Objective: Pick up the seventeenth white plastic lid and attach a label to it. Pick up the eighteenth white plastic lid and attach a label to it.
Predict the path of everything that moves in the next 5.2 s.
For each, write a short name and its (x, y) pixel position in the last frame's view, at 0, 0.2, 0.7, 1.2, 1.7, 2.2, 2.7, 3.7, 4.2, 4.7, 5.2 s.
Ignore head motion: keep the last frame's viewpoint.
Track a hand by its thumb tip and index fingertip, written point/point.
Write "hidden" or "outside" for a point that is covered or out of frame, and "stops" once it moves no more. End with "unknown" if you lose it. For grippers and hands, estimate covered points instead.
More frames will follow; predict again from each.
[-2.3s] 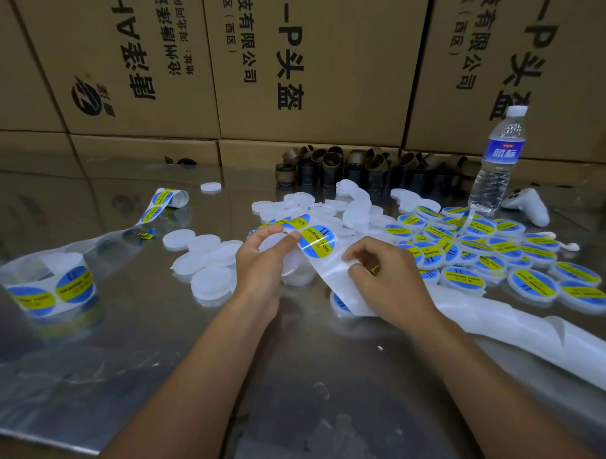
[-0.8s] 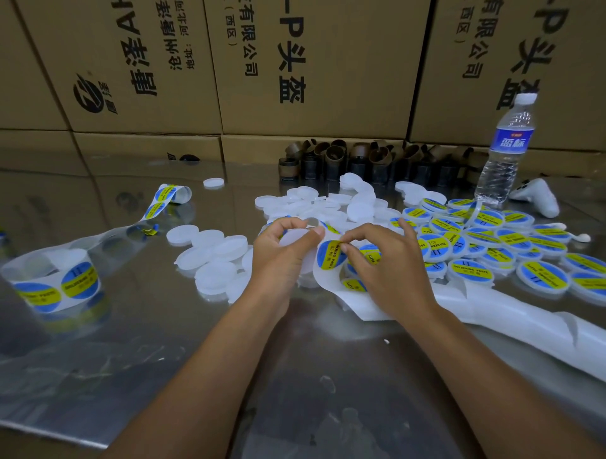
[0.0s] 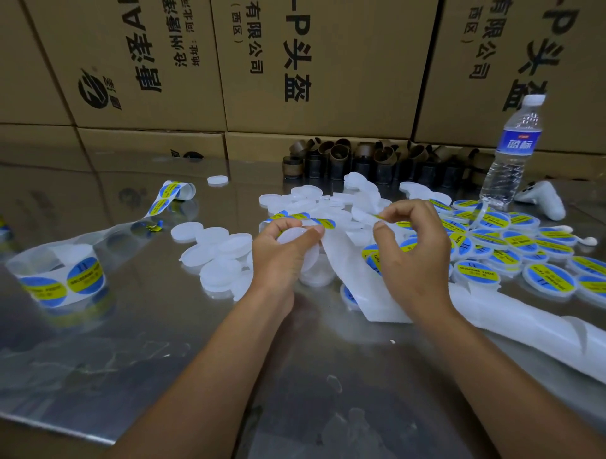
white plastic lid: (299, 248) (307, 248) (318, 246) (325, 246) (329, 246) (332, 247) (332, 249) (340, 230) (344, 228) (371, 218) hidden
strip of label backing paper: (358, 274) (372, 274) (359, 278) stops
round blue and yellow label: (371, 219) (373, 194) (323, 241) (326, 246) (329, 246) (332, 247) (332, 249) (340, 230) (344, 228) (370, 218) hidden
left hand: (321, 223)/(304, 226) (329, 227)/(314, 223) (289, 208)/(331, 221) (296, 206)/(338, 220) (320, 209)/(346, 219) (338, 230)/(353, 218) (337, 224)/(355, 217) (341, 230)/(346, 220) (335, 223)/(346, 222) (318, 215)/(332, 213) (286, 213)/(297, 209)
right hand: (381, 224)/(381, 218) (381, 212)/(386, 205) (326, 241)/(337, 246) (330, 242)/(342, 249) (334, 240)/(343, 249) (334, 239)/(349, 249) (341, 231)/(370, 248) (352, 225)/(356, 228) (359, 221)/(361, 221) (388, 211)/(386, 210) (439, 240)/(443, 239)

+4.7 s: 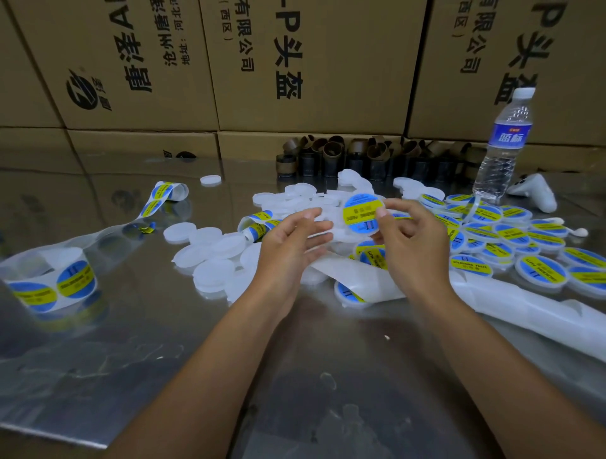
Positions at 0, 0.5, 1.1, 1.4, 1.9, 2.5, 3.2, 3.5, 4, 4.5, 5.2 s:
white plastic lid: hidden hidden (306, 258) (311, 264) (342, 242) (311, 241) (273, 242) (271, 242) (285, 246) (298, 248) (311, 253)
strip of label backing paper: (358, 277) (358, 277) (358, 277) (358, 277) (358, 277) (358, 277) (358, 277) (297, 253) (367, 254) (375, 274) (370, 278)
round blue and yellow label: hidden hidden hidden hidden hidden hidden hidden hidden (356, 219) (355, 248) (348, 239)
round blue and yellow label: hidden hidden hidden hidden hidden hidden hidden hidden (330, 209) (335, 226) (332, 216)
left hand: (310, 212)/(324, 210) (278, 211)/(289, 207) (272, 215)/(281, 211) (271, 212)/(284, 210) (267, 215)/(276, 210) (316, 215)/(326, 206) (270, 215)/(270, 211) (270, 217)/(269, 211) (284, 216)/(286, 213) (311, 231)/(309, 220) (320, 220)/(327, 222)
right hand: (380, 207)/(378, 206) (432, 235)/(436, 233) (300, 263)/(297, 256) (309, 266)/(308, 264) (326, 235)/(322, 239) (330, 224)/(324, 226) (304, 210)/(298, 208) (288, 222)/(291, 214) (360, 200)/(357, 187) (365, 233)/(357, 218) (357, 230)/(354, 215)

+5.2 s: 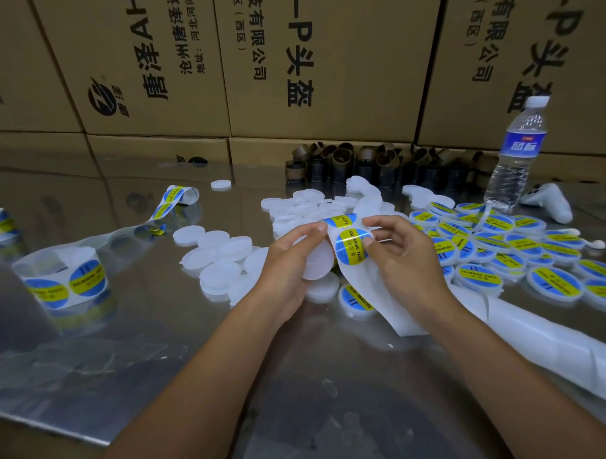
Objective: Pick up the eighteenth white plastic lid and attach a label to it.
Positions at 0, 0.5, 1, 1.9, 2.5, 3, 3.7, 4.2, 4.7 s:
white plastic lid: (316, 258) (321, 263) (319, 261) (312, 257) (310, 254) (319, 249) (326, 248) stops
strip of label backing paper: (371, 284) (358, 278) (355, 279) (353, 278) (362, 278) (359, 299) stops
round blue and yellow label: (353, 245) (352, 240) (354, 246) (348, 250) (366, 206) (352, 215) (326, 247) stops
left hand: (326, 225)/(333, 228) (334, 226)/(340, 234) (338, 228)/(343, 238) (334, 224)/(334, 233) (332, 222)/(328, 235) (305, 207)/(331, 222) (301, 207)/(340, 221) (313, 209)/(343, 221) (339, 232)/(347, 219)
right hand: (363, 236)/(359, 221) (351, 245)/(356, 223) (352, 249)/(358, 234) (360, 247)/(359, 244) (373, 218)/(379, 212) (366, 224)/(366, 221) (334, 245)/(343, 246) stops

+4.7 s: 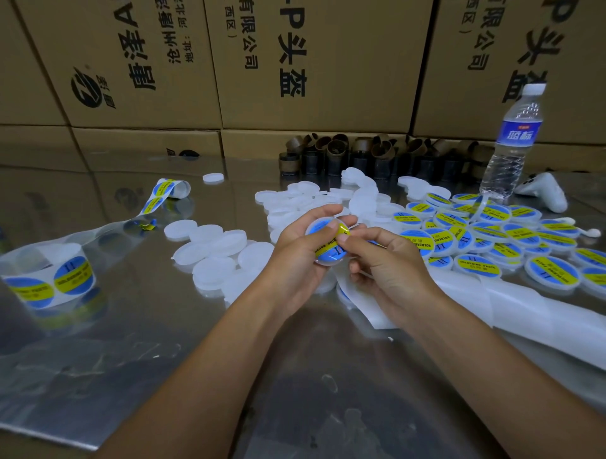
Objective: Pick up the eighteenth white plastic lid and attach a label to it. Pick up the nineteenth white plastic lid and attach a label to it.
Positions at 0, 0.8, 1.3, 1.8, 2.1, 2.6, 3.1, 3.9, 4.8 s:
white plastic lid: (328, 241) (336, 249) (337, 239) (352, 232) (347, 226) (341, 218) (380, 204) hidden hidden
white plastic lid: (321, 279) (321, 279) (321, 279) (321, 279) (321, 279) (321, 279) (321, 279) (321, 279) (313, 253)
round blue and yellow label: (328, 241) (336, 251) (337, 240) (352, 232) (347, 226) (341, 218) (380, 204) hidden hidden
left hand: (337, 224)/(344, 210) (343, 222)/(363, 216) (341, 213)/(357, 204) (360, 232)/(364, 230) (361, 238)/(360, 225) (328, 208)/(348, 211) (315, 204)/(330, 208) (288, 204)/(300, 214) (278, 203)/(289, 214)
right hand: (334, 237)/(343, 238) (345, 228)/(366, 233) (344, 218)/(340, 234) (367, 203)/(364, 235) (362, 210)/(364, 213) (347, 222)/(354, 203) (401, 198)/(396, 187) (429, 217)/(429, 195) (304, 266)/(323, 227)

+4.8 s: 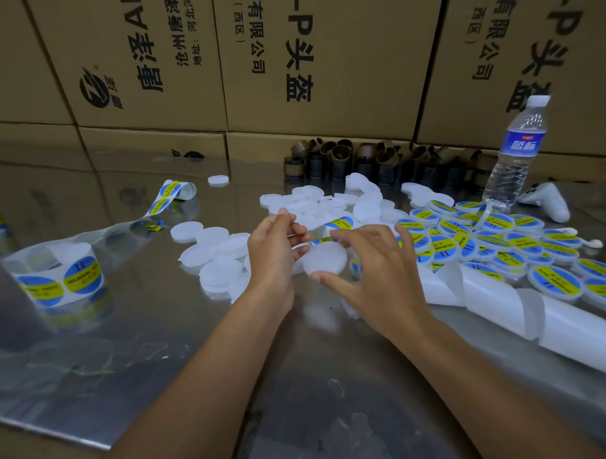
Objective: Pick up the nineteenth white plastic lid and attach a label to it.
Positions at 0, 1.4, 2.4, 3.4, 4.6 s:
white plastic lid: (325, 259) (313, 254) (318, 248) (327, 254) (313, 252)
strip of label backing paper: (431, 284) (353, 268) (361, 269) (360, 281) (365, 274)
round blue and yellow label: (340, 224) (340, 246) (348, 228) (359, 237) (377, 229)
left hand: (286, 208)/(297, 219) (314, 237)/(322, 226) (332, 225)/(332, 219) (345, 233)/(348, 218) (322, 216)/(324, 225)
right hand: (311, 271)/(330, 233) (357, 240)/(350, 225) (368, 235)/(364, 225) (356, 238)/(360, 216) (391, 223)/(388, 227)

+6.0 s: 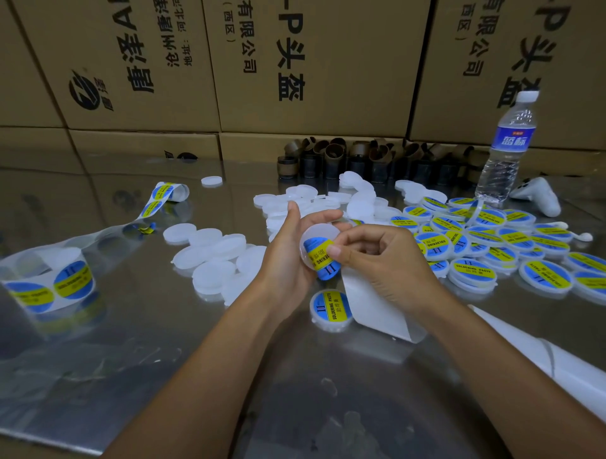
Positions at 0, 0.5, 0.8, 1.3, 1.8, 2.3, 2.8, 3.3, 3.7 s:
white plastic lid: (320, 246) (324, 246) (326, 247) (328, 247) (334, 245) (332, 242) (329, 242) (346, 233) (336, 225)
round blue and yellow label: (323, 257) (325, 247) (326, 248) (328, 247) (334, 245) (332, 242) (329, 242) (346, 233) (336, 225)
left hand: (293, 202)/(339, 220) (301, 202)/(342, 219) (334, 227)/(348, 218) (330, 247)/(351, 218) (340, 234)/(350, 213) (334, 225)/(349, 209) (336, 222)/(349, 209) (343, 231)/(343, 221) (343, 233)/(341, 217)
right hand: (323, 250)/(331, 253) (334, 237)/(341, 241) (335, 236)/(342, 241) (337, 236)/(344, 242) (343, 232)/(353, 240) (345, 225)/(369, 231) (336, 228)/(334, 240) (362, 211)/(359, 222) (345, 223)/(349, 214)

